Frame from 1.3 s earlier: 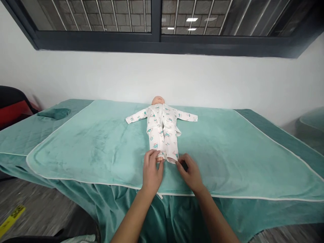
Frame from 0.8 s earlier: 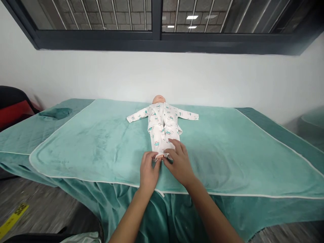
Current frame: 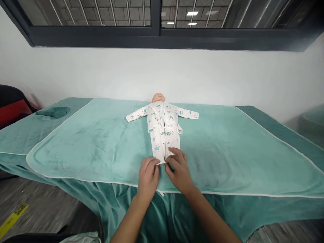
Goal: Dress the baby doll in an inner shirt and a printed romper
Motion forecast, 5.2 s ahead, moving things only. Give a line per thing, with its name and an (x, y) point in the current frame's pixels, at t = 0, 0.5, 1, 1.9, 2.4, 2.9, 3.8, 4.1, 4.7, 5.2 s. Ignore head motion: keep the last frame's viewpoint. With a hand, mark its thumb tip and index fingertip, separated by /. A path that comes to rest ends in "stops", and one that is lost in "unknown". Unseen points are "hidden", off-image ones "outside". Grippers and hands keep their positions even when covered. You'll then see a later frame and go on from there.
left hand: (157, 165)/(162, 162) (152, 156)/(155, 156) (154, 110)/(152, 108) (157, 100)/(158, 102) (158, 98)/(160, 100) (159, 98)/(159, 99) (160, 98)/(159, 100) (162, 98)/(159, 101) (158, 101)/(160, 101) (158, 101)/(160, 101)
right hand: (169, 163)/(165, 163) (175, 155)/(172, 153) (162, 102)/(166, 104) (163, 99)/(162, 101) (162, 98)/(161, 99) (161, 100)/(159, 100) (160, 102)/(158, 104) (164, 98)/(163, 101) (162, 101)/(160, 100) (161, 100)/(159, 100)

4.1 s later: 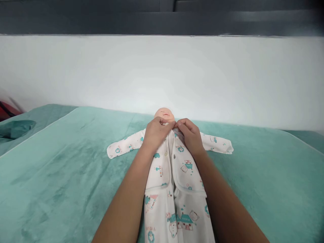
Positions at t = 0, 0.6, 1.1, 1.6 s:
left hand: (174, 123)/(168, 125) (166, 127)/(171, 125) (167, 126)/(170, 125) (166, 128)/(168, 133)
right hand: (178, 124)/(176, 128) (174, 127)/(170, 123) (173, 126)/(168, 124) (172, 127)/(169, 129)

